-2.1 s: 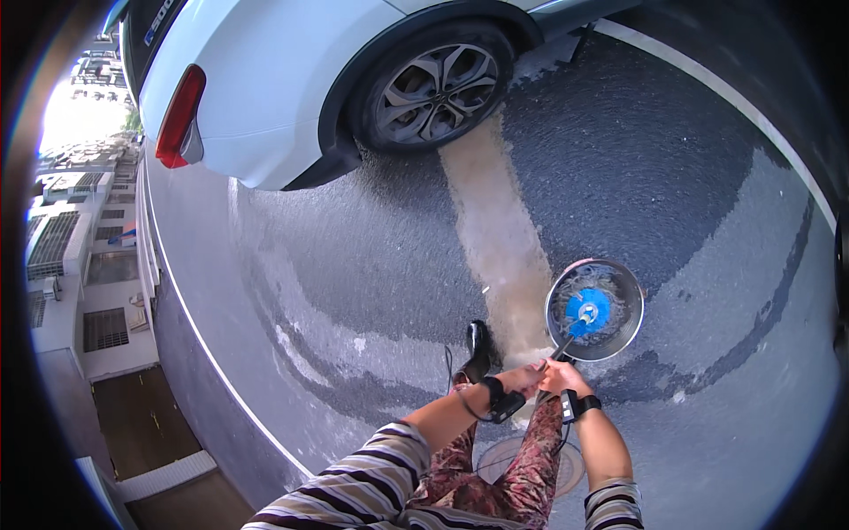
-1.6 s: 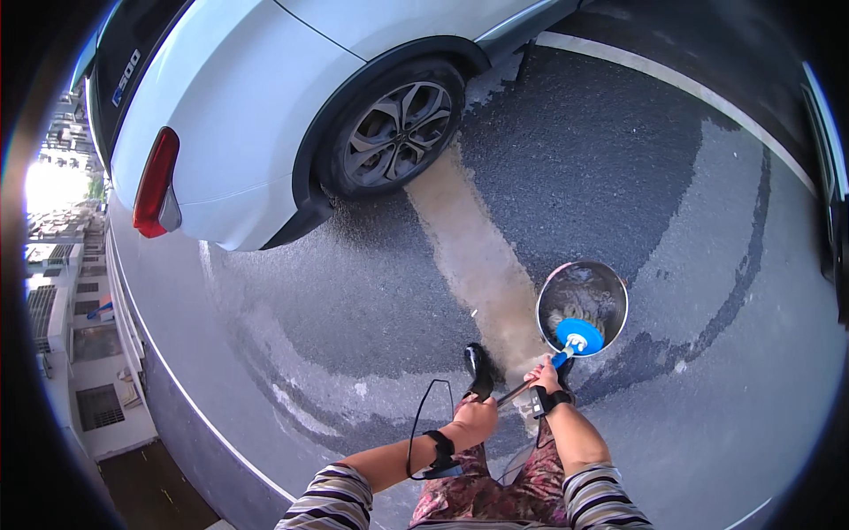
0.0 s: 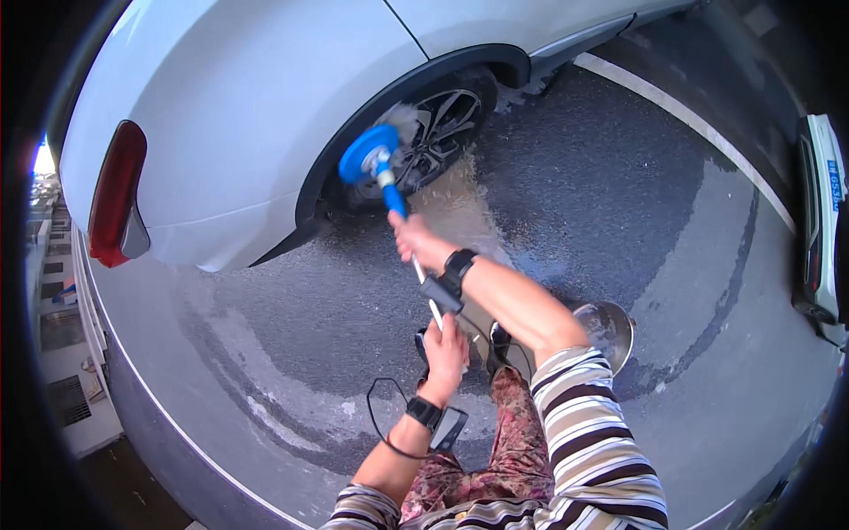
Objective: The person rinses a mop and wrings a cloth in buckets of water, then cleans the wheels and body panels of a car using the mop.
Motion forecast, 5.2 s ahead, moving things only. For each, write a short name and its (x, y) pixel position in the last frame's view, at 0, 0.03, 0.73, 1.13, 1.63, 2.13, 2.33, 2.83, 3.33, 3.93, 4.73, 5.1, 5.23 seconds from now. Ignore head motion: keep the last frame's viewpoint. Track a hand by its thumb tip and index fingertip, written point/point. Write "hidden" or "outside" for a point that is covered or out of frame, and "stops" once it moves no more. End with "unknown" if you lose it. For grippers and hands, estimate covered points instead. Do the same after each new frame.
blue-headed string mop: (393, 197) (382, 208) (400, 193) (446, 145) (480, 114) (497, 111) (503, 111) (491, 138) (464, 173) (418, 217) (367, 225) stops
left hand: (449, 315)/(455, 329) (445, 320)/(452, 334) (427, 324)/(427, 331) (443, 271)/(443, 294) (476, 218)/(480, 239) (479, 194)/(480, 211) (486, 186)/(487, 201) (472, 194)/(470, 204) (446, 228)/(445, 237) (419, 276)/(417, 287) (388, 352)/(390, 366) (400, 341)/(406, 355) (405, 338)/(411, 349)
right hand: (395, 206)/(402, 226) (386, 219)/(395, 238) (395, 212)/(398, 233) (435, 162)/(435, 182) (462, 136)/(464, 150) (478, 123)/(474, 139) (484, 125)/(482, 136) (478, 146)/(473, 154) (452, 178)/(450, 185) (407, 225)/(408, 232) (355, 249)/(358, 261) (359, 249)/(362, 260) (361, 254)/(364, 264)

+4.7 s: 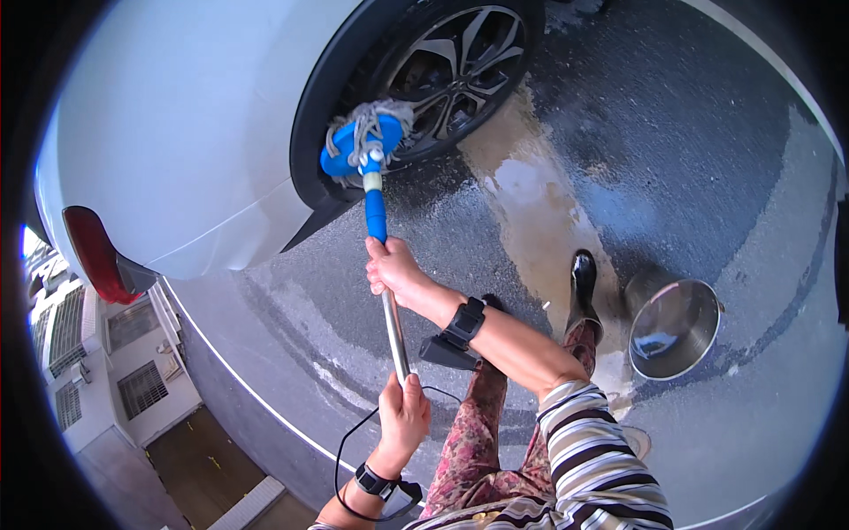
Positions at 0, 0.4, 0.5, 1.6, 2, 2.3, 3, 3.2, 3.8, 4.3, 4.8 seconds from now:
blue-headed string mop: (375, 209) (380, 205) (386, 208) (415, 194) (423, 215) (440, 141) (487, 173) (499, 99) (460, 165) (460, 203) (545, 41)
left hand: (412, 376)/(416, 391) (432, 355)/(440, 369) (441, 346)/(449, 356) (434, 302)/(440, 320) (431, 347)/(437, 368) (442, 280)/(447, 304) (461, 288)/(470, 313) (465, 237)/(473, 265) (443, 261)/(443, 281) (440, 296)/(450, 315) (523, 163)/(527, 194)
right hand: (368, 240)/(374, 255) (376, 237)/(382, 249) (384, 239)/(389, 250) (409, 213)/(413, 229) (412, 243)/(421, 250) (432, 165)/(440, 176) (473, 195)/(473, 208) (487, 127)/(485, 140) (444, 184)/(442, 196) (446, 220)/(446, 233) (531, 65)/(528, 77)

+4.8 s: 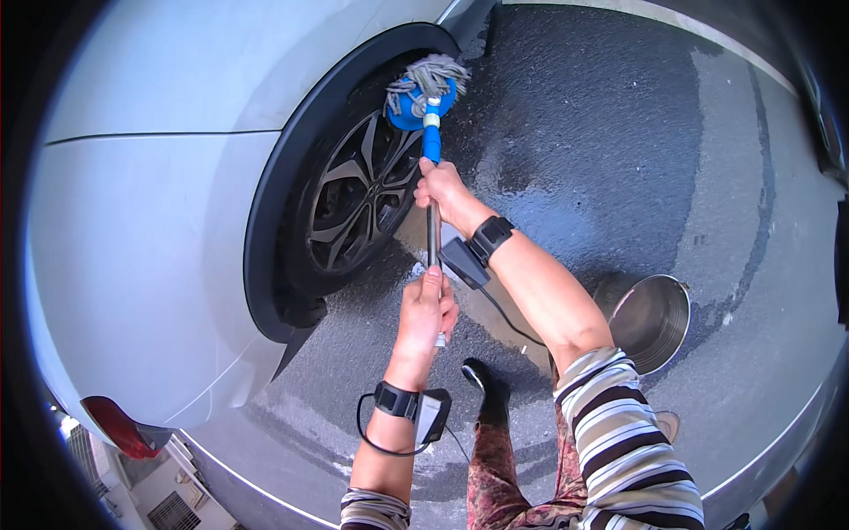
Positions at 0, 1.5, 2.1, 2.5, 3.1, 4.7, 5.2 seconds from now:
blue-headed string mop: (431, 142) (637, 399) (633, 349) (632, 339) (635, 381) (443, 175) (433, 198)
left hand: (442, 275)/(455, 298) (588, 484)/(583, 494) (631, 379)/(632, 397) (628, 390)/(625, 388) (592, 477)/(578, 478) (491, 291)/(490, 302) (448, 276)/(450, 282)
right hand: (428, 163)/(429, 175) (607, 404)/(606, 408) (614, 352)/(616, 360) (616, 342)/(618, 348) (609, 380)/(619, 391) (448, 226)/(453, 218) (427, 224)/(431, 224)

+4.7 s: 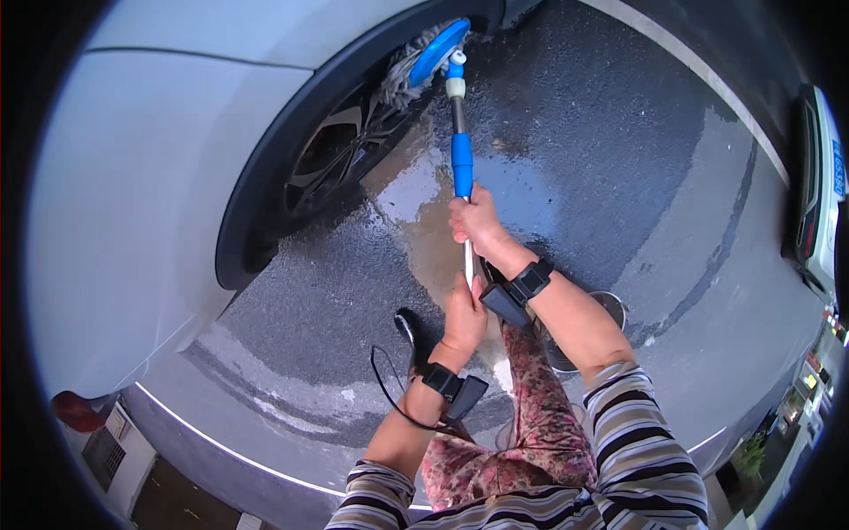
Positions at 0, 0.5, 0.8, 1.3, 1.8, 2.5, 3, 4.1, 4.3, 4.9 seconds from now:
blue-headed string mop: (462, 154) (429, 162) (416, 181) (377, 225) (348, 266) (332, 322) (423, 189) (527, 246) (551, 321) (585, 385)
left hand: (478, 281)/(473, 290) (424, 243)/(423, 249) (400, 250)/(397, 253) (371, 298)/(376, 302) (353, 339)/(356, 352) (377, 450)/(389, 459) (432, 316)/(442, 336) (496, 349)/(492, 370) (495, 411)/(487, 426) (551, 421)/(542, 428)
right hand: (452, 206)/(458, 200) (415, 186)/(420, 187) (400, 200)/(403, 202) (364, 249)/(366, 252) (335, 293)/(338, 295) (329, 369)/(334, 356) (401, 229)/(406, 229) (489, 270)/(492, 272) (507, 332)/(509, 336) (561, 385)/(560, 389)

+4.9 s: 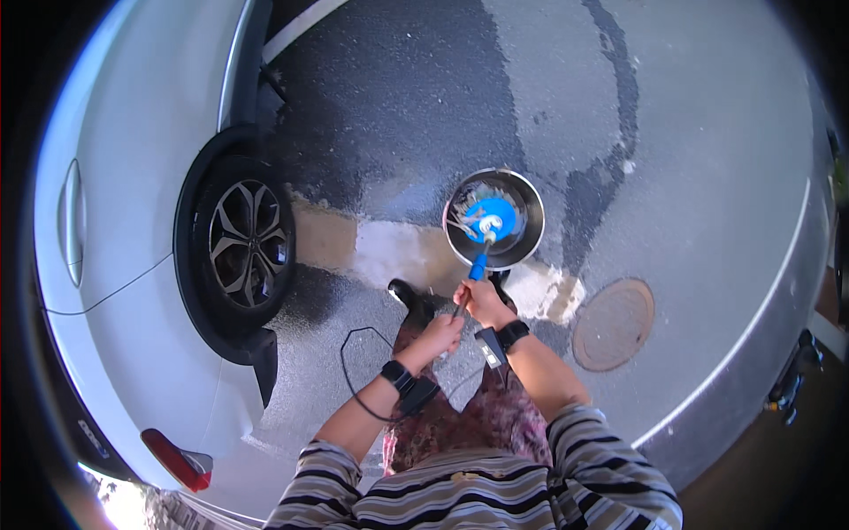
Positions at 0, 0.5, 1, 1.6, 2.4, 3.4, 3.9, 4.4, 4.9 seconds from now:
blue-headed string mop: (479, 264) (516, 236) (522, 234) (515, 246) (490, 199) (440, 114) (438, 120) (447, 104) (339, 46)
metal bucket: (494, 220) (494, 220) (492, 231) (495, 223) (455, 171) (418, 113) stops
left hand: (462, 318)/(456, 329) (458, 234)/(454, 243) (448, 226)/(438, 222) (493, 241)/(488, 246) (468, 171)/(463, 178) (440, 142)/(465, 164) (444, 160)/(449, 167) (449, 145)/(451, 162) (343, 102)/(344, 116)
right hand: (462, 281)/(463, 285) (527, 270)/(528, 277) (520, 280)/(520, 281) (506, 281)/(514, 287) (509, 263)/(510, 270) (442, 171)/(443, 176) (451, 149)/(450, 164) (428, 137)/(436, 146) (349, 86)/(352, 98)

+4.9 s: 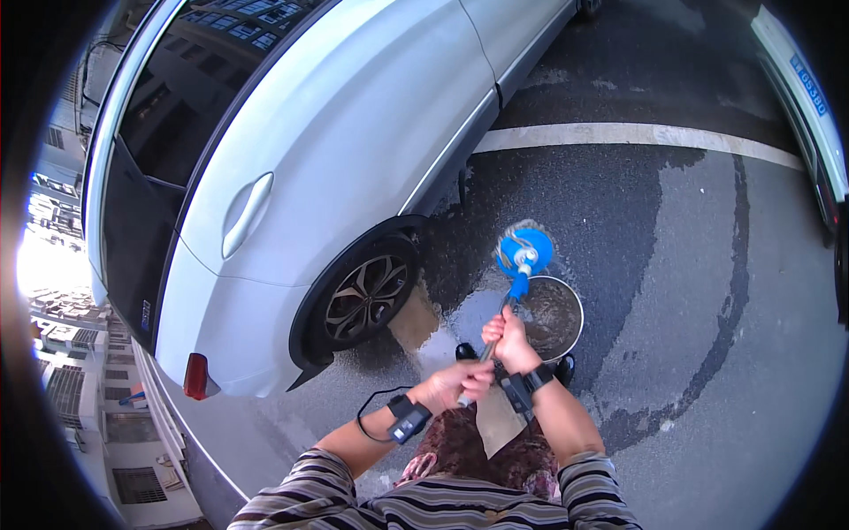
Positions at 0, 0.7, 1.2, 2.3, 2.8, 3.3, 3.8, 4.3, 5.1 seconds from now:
blue-headed string mop: (519, 285) (382, 235) (444, 141) (426, 219) (473, 160) (453, 199) (479, 171) (517, 110) (500, 116)
left hand: (488, 359)/(482, 371) (376, 321)/(380, 335) (431, 204)/(432, 217) (413, 281)/(412, 291) (457, 208)/(456, 217) (433, 248)/(431, 260) (470, 206)/(471, 215) (507, 153)/(506, 159) (538, 160)/(540, 169)
right hand: (508, 302)/(503, 320) (384, 265)/(379, 282) (445, 163)/(439, 173) (421, 239)/(417, 248) (469, 177)/(465, 182) (445, 217)/(443, 225) (470, 190)/(469, 195) (512, 125)/(511, 129) (507, 135)/(513, 143)

